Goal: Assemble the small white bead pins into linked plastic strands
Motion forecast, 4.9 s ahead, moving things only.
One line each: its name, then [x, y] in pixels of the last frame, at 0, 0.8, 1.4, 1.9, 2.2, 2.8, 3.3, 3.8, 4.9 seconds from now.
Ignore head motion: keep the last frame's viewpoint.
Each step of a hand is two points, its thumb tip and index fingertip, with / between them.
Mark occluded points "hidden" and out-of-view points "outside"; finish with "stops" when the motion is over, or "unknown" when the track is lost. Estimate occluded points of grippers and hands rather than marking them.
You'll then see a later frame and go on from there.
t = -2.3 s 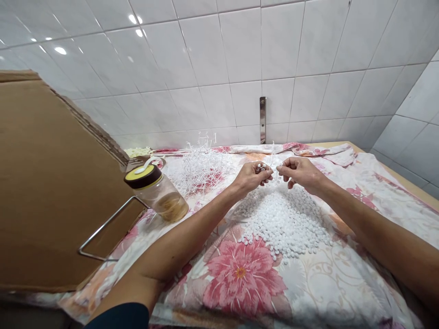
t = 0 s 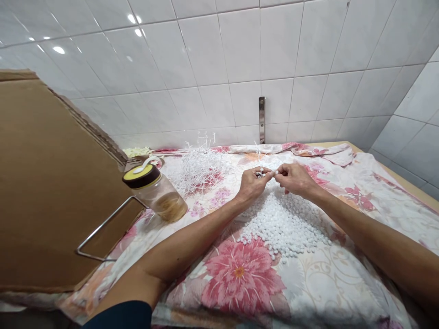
left hand: [277, 172]/[273, 175] [273, 171]/[271, 174] [272, 174]/[272, 176] [270, 176]/[271, 177] [267, 175]/[269, 176] [271, 177]/[272, 177] [272, 176]/[272, 178] [272, 180]/[272, 182] [277, 173]/[273, 181]
right hand: [274, 179]/[276, 180] [273, 177]/[274, 176] [274, 180]/[275, 182] [281, 178]/[278, 180] [279, 182]/[277, 184] [285, 172]/[287, 174] [272, 176]/[275, 175] [279, 179]/[276, 181] [274, 171]/[273, 170]

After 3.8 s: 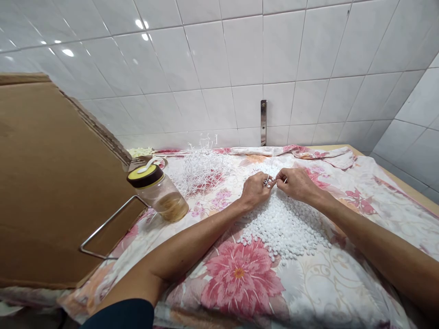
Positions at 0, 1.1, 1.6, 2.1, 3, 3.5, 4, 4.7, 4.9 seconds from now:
white plastic strand with bead pins: [270, 180] [266, 173] [268, 177] [270, 181] [265, 171] [274, 174] [276, 177] [274, 172] [274, 171]
left hand: [273, 182]/[272, 184] [278, 175]/[274, 183] [274, 181]/[276, 181] [276, 182]/[278, 184] [274, 178]/[271, 169] [282, 182]/[277, 183] [282, 185]/[279, 186] [278, 172]/[273, 176] [277, 171]/[273, 175]
right hand: [280, 181]/[277, 183] [274, 173]/[274, 172] [277, 177]/[275, 178] [296, 169]/[293, 169] [273, 177]/[277, 176] [275, 174]/[275, 172] [279, 177]/[279, 178] stops

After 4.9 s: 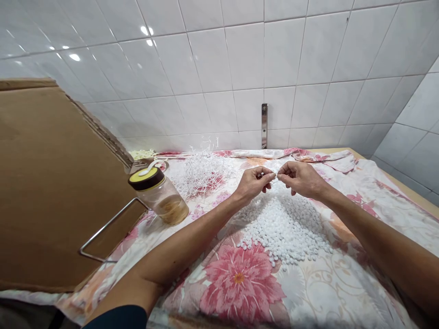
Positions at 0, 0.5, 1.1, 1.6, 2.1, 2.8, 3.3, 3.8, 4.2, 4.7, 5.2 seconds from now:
white plastic strand with bead pins: [274, 175] [276, 176] [278, 183] [283, 190] [283, 193] [279, 192] [282, 191] [283, 192] [281, 192] [283, 195] [286, 197]
left hand: [277, 175]/[273, 178] [277, 178]/[276, 180] [277, 185]/[278, 185] [281, 190]/[281, 191] [282, 194]/[282, 196] [282, 191]/[280, 194] [282, 193]/[283, 194] [283, 193]/[283, 195] [282, 193]/[283, 196] [282, 197]/[286, 198] [284, 199]/[286, 201]
right hand: [279, 178]/[280, 178] [283, 180]/[281, 180] [284, 185]/[281, 183] [288, 189]/[288, 189] [290, 195]/[287, 194] [307, 173]/[305, 172] [287, 191]/[286, 187] [290, 193]/[287, 194] [308, 179]/[306, 179] [287, 196]/[285, 193] [293, 196]/[290, 199]

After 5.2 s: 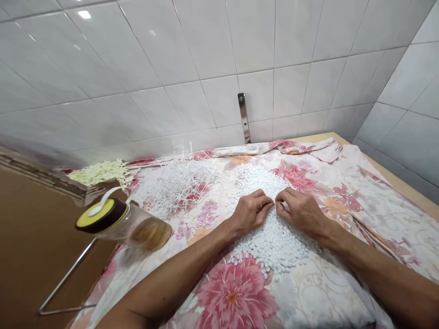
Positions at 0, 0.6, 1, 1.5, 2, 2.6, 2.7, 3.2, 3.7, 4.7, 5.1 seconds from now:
white plastic strand with bead pins: [274, 202] [257, 185] [266, 189] [271, 196] [273, 197] [266, 187] [265, 186] [271, 192] stops
left hand: [272, 205]/[275, 207] [258, 182]/[257, 183] [267, 190]/[266, 189] [275, 194]/[271, 197] [274, 198]/[272, 198] [267, 196]/[269, 184] [267, 193]/[267, 179] [269, 197]/[272, 184] [268, 203]/[277, 190] [273, 193]/[263, 195] [272, 194]/[271, 195]
right hand: [281, 201]/[278, 204] [284, 194]/[282, 193] [275, 201]/[274, 197] [273, 200]/[275, 198] [279, 200]/[277, 200] [292, 185]/[292, 183] [288, 189]/[287, 186] [278, 198]/[275, 191] [275, 202]/[272, 200] [276, 196]/[277, 198] [276, 195]/[278, 197]

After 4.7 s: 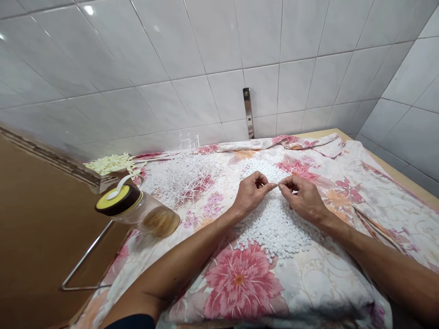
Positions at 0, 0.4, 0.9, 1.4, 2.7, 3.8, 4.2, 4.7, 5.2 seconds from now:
left hand: [277, 184]/[268, 186] [277, 185]/[275, 186] [280, 184]/[278, 186] [279, 185]/[276, 188] [277, 185]/[274, 187] [273, 188]/[274, 189] [275, 190]/[277, 192] [274, 190]/[275, 193] [272, 187]/[274, 188]
right hand: [280, 186]/[281, 188] [281, 185]/[282, 188] [279, 188]/[281, 190] [279, 189]/[280, 191] [280, 188]/[281, 188] [280, 189]/[279, 185] [282, 190]/[282, 191] [294, 178]/[295, 178] [281, 190]/[278, 185]

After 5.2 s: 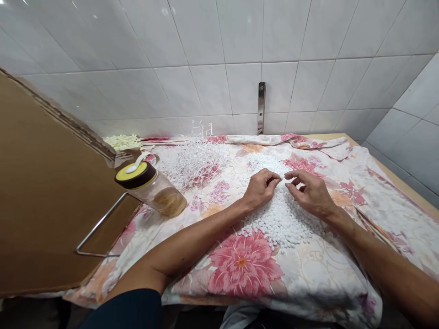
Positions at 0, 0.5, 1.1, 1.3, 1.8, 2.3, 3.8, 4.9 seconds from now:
white plastic strand with bead pins: [281, 178] [284, 182] [279, 178] [271, 159] [277, 165] [283, 173] [287, 168] [285, 172]
left hand: [279, 180]/[282, 182] [282, 186]/[284, 186] [280, 177]/[281, 180] [272, 157]/[270, 159] [278, 158]/[276, 161] [284, 162]/[282, 164] [276, 170]/[277, 160] [278, 167]/[279, 170]
right hand: [289, 183]/[286, 179] [290, 184]/[286, 184] [311, 170]/[311, 171] [303, 173]/[303, 173] [289, 179]/[290, 164] [289, 179]/[288, 180] [299, 168]/[300, 174] [292, 174]/[293, 179]

